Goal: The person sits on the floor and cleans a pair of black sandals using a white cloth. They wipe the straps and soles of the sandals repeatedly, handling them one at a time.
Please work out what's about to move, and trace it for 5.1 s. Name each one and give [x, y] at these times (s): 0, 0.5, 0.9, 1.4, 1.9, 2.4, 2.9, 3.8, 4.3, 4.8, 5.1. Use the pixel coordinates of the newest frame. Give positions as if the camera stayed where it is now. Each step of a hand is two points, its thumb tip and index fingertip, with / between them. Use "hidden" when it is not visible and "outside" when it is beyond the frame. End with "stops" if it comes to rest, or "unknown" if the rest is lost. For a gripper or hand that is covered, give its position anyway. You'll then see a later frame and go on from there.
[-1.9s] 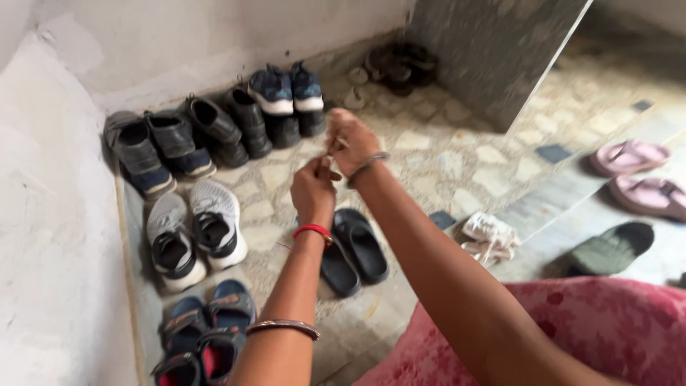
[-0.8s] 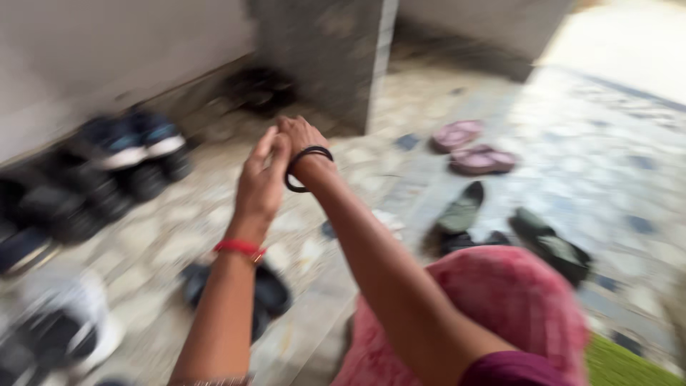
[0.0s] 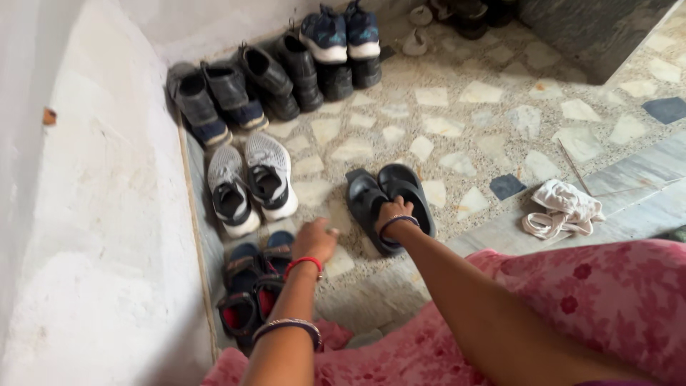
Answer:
pair of black rubber flip-flops: [387, 206] [349, 218] [335, 189] [331, 191] [279, 199] [231, 244] [238, 243] [263, 261] stops
pair of blue and red sandals: [252, 287] [269, 263] [259, 263] [259, 266] [246, 294] stops
left hand: [334, 230]/[325, 222] [265, 253]/[249, 243] [276, 261]/[262, 253] [265, 268]/[258, 253] [230, 234]/[225, 235] [226, 248]/[203, 231] [219, 259]/[202, 245] [253, 217]/[246, 200] [452, 171]/[449, 153] [627, 166]/[611, 152] outside/[679, 167]
right hand: [381, 222]/[387, 214] [342, 235]/[344, 223] [334, 201]/[334, 186] [333, 199]/[332, 190] [285, 200]/[289, 195] [266, 235]/[253, 223] [260, 257]/[287, 214] [291, 230]/[303, 216] [429, 196]/[429, 188] [543, 190]/[544, 193] [621, 197]/[634, 193]

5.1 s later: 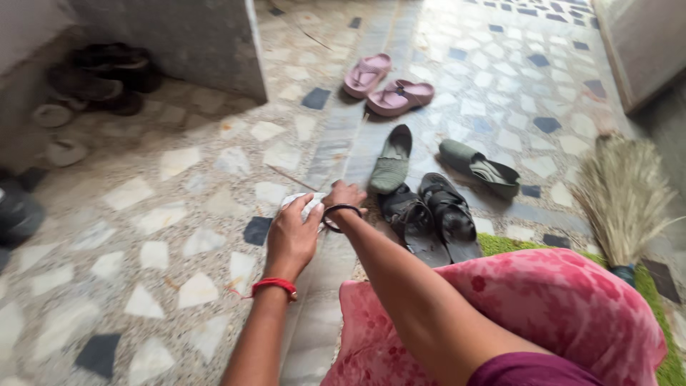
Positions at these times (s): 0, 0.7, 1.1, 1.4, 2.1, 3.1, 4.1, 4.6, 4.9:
pair of black strappy sandals: [431, 218] [449, 198] [463, 198] [502, 205] [246, 286] [222, 287] stops
white cloth: [303, 205] [303, 205] [303, 205] [303, 205] [303, 205] [279, 190] [209, 265] [140, 241] [224, 348]
left hand: [319, 205]/[309, 195] [396, 180]/[389, 170] [435, 176]/[428, 167] [401, 177]/[396, 174] [244, 229]/[241, 220] [215, 285]/[216, 275] [172, 317]/[176, 292] [176, 335]/[166, 321] [197, 341]/[197, 312]
right hand: [327, 200]/[334, 188] [441, 184]/[457, 174] [466, 188]/[461, 186] [498, 181]/[494, 177] [248, 259]/[261, 256] [292, 205]/[288, 197] [239, 248]/[232, 232] [184, 252]/[179, 245] [235, 327]/[229, 318]

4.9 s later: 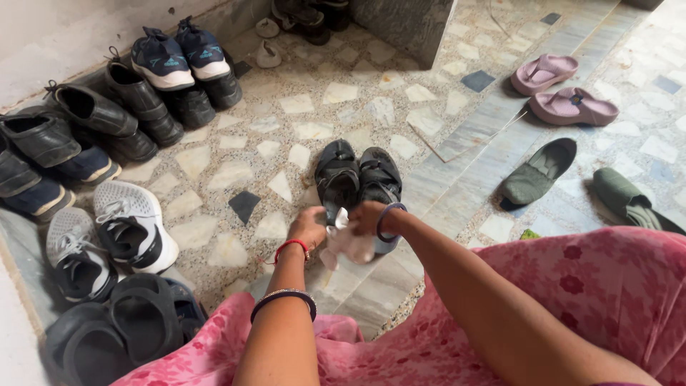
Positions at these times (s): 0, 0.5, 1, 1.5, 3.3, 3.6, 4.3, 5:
white cloth: [346, 240] [358, 181] [357, 212] [340, 230] [344, 174] [344, 120] [336, 194] [368, 207]
left hand: [322, 229]/[325, 208] [333, 200]/[343, 186] [307, 206]/[305, 196] [308, 190]/[296, 185] [315, 190]/[301, 183] [316, 193]/[304, 189] [334, 208]/[336, 198] [324, 218]/[326, 204]
right hand: [355, 230]/[349, 223] [350, 189]/[351, 168] [368, 221]/[362, 195] [343, 224]/[338, 206] [354, 183]/[360, 180] [360, 111]/[367, 108] [331, 173]/[323, 167] [376, 213]/[371, 201]

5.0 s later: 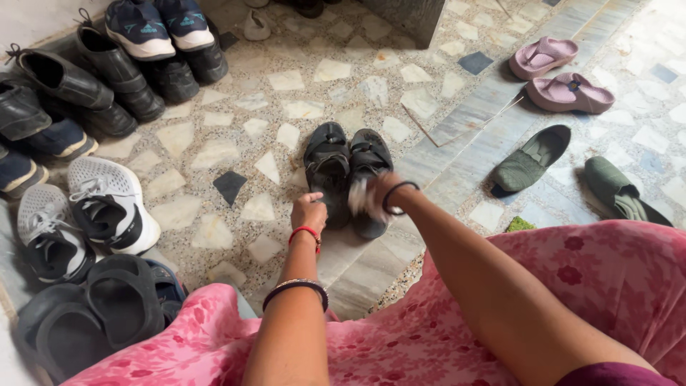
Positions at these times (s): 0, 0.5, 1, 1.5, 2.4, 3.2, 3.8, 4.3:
white cloth: [366, 196] [326, 139] [321, 152] [344, 162] [308, 175] [326, 236] [313, 166] [325, 198]
left hand: [321, 209]/[323, 194] [303, 195]/[298, 186] [313, 179]/[305, 174] [316, 194]/[306, 174] [292, 203]/[293, 194] [313, 200]/[304, 201] [296, 199]/[289, 189] [326, 216]/[321, 204]
right hand: [374, 204]/[369, 191] [336, 161]/[338, 146] [331, 144]/[333, 124] [335, 175]/[333, 170] [326, 185]/[322, 177] [333, 229]/[321, 217] [337, 176]/[337, 174] [322, 173]/[325, 164]

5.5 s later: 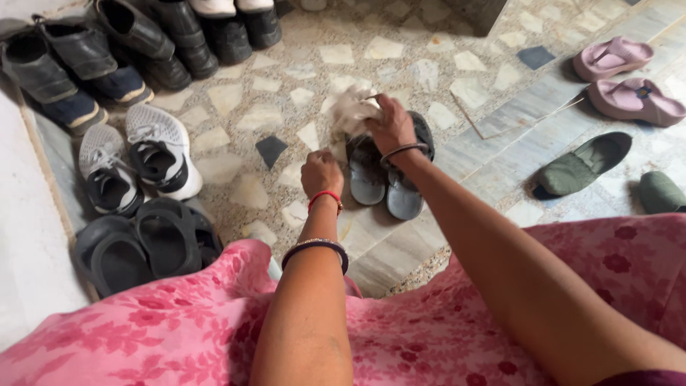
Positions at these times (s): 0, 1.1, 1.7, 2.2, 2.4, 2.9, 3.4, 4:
pair of black strappy sandals: [388, 161] [388, 161] [388, 161] [359, 180] stops
white cloth: [353, 108] [455, 94] [410, 142] [394, 113] [370, 147] [388, 125] [422, 177] [434, 193]
left hand: [323, 152]/[322, 156] [363, 129]/[377, 138] [381, 181]/[363, 184] [349, 185]/[345, 190] [355, 179]/[355, 171] [363, 195]/[362, 168] [359, 202]/[362, 187] [358, 203]/[365, 180]
right hand: [367, 127]/[374, 110] [463, 92]/[470, 90] [407, 152]/[412, 146] [395, 113]/[403, 101] [384, 144]/[384, 126] [395, 139]/[399, 125] [423, 167]/[431, 165] [421, 177]/[432, 175]

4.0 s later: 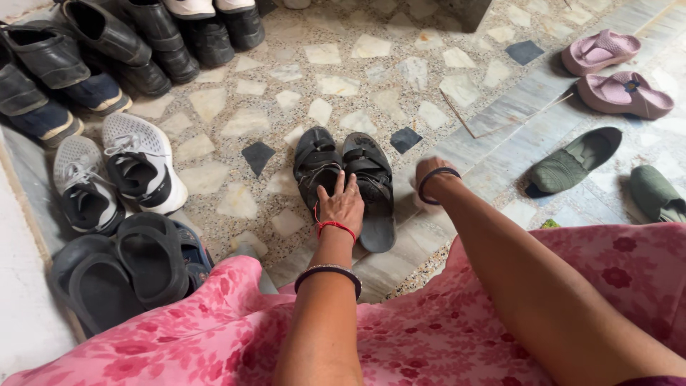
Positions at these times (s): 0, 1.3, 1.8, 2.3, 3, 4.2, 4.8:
white cloth: [424, 195] [349, 159] [367, 88] [337, 50] [348, 77] [327, 159] [405, 57]
left hand: [348, 208]/[354, 185] [335, 206]/[336, 192] [332, 209]/[325, 186] [318, 196]/[314, 181] [310, 199]/[295, 178] [325, 159]/[317, 167] [286, 147]/[287, 142]
right hand: [412, 179]/[423, 177] [370, 150]/[367, 148] [371, 123]/[370, 114] [358, 88]/[354, 76] [342, 118]/[341, 112] [363, 137]/[354, 115] [386, 73]/[398, 54]

